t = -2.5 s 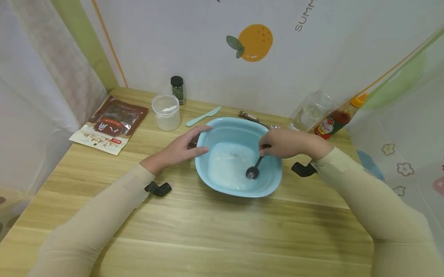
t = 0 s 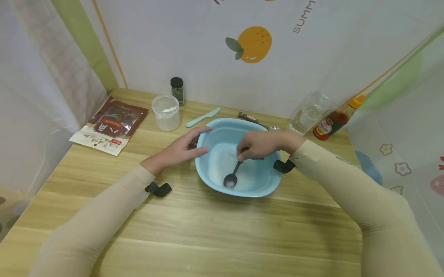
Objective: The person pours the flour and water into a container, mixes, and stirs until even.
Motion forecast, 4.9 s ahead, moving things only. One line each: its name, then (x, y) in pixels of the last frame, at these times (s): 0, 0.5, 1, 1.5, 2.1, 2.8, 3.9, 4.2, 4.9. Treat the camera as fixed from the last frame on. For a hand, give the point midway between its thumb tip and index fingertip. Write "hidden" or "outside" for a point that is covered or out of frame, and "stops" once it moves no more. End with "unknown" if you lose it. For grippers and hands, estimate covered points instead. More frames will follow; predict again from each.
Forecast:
dark plastic spoon: (235, 171) (234, 138) (238, 163) (241, 159) (230, 169) (227, 149) (229, 148) (240, 139) (254, 154)
right hand: (239, 157) (238, 134) (241, 156) (243, 152) (238, 157) (236, 144) (238, 141) (246, 135) (259, 145)

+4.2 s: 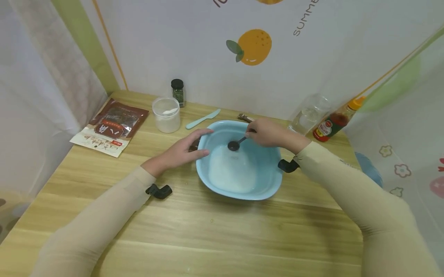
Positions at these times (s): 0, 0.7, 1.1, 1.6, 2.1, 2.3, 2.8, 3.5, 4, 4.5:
dark plastic spoon: (241, 141) (254, 156) (252, 159) (250, 151) (254, 155) (244, 167) (246, 154) (244, 146) (244, 149) (252, 148)
right hand: (246, 136) (259, 147) (259, 149) (258, 148) (257, 150) (252, 154) (252, 146) (249, 144) (250, 146) (258, 144)

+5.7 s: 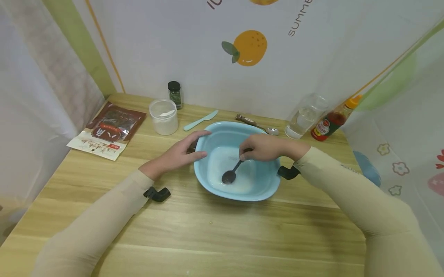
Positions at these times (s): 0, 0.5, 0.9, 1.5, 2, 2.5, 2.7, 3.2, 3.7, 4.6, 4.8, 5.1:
dark plastic spoon: (235, 168) (228, 159) (236, 143) (231, 173) (258, 166) (227, 150) (239, 142) (233, 162) (256, 162) (256, 161) (246, 174) (246, 166)
right hand: (240, 158) (236, 151) (242, 140) (237, 164) (260, 158) (234, 146) (244, 140) (242, 154) (259, 154) (260, 158) (253, 162) (249, 158)

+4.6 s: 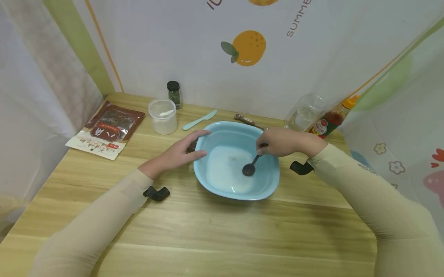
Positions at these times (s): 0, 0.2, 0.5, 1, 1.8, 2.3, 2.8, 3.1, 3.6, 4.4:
dark plastic spoon: (255, 161) (245, 173) (245, 165) (234, 163) (232, 157) (226, 145) (245, 168) (238, 144) (232, 151) (235, 156)
right hand: (259, 157) (252, 162) (248, 157) (238, 154) (238, 148) (233, 142) (249, 158) (244, 142) (239, 147) (243, 146)

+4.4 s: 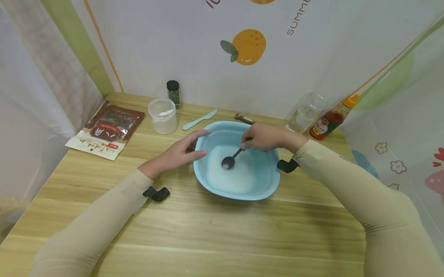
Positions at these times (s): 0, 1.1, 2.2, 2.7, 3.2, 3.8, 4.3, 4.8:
dark plastic spoon: (235, 155) (231, 141) (245, 165) (234, 167) (230, 165) (232, 151) (221, 158) (248, 149)
right hand: (243, 146) (236, 138) (248, 154) (241, 155) (238, 154) (240, 146) (229, 151) (253, 144)

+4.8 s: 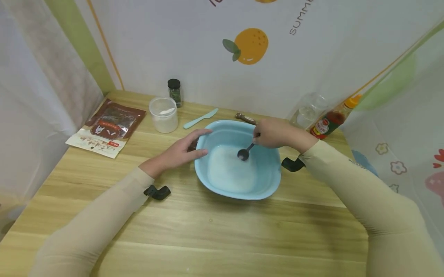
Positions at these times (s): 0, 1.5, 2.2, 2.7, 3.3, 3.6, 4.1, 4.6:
dark plastic spoon: (249, 148) (235, 141) (244, 164) (244, 142) (235, 168) (242, 169) (243, 145) (238, 151)
right hand: (254, 143) (240, 138) (249, 157) (248, 140) (241, 161) (245, 161) (247, 142) (245, 147)

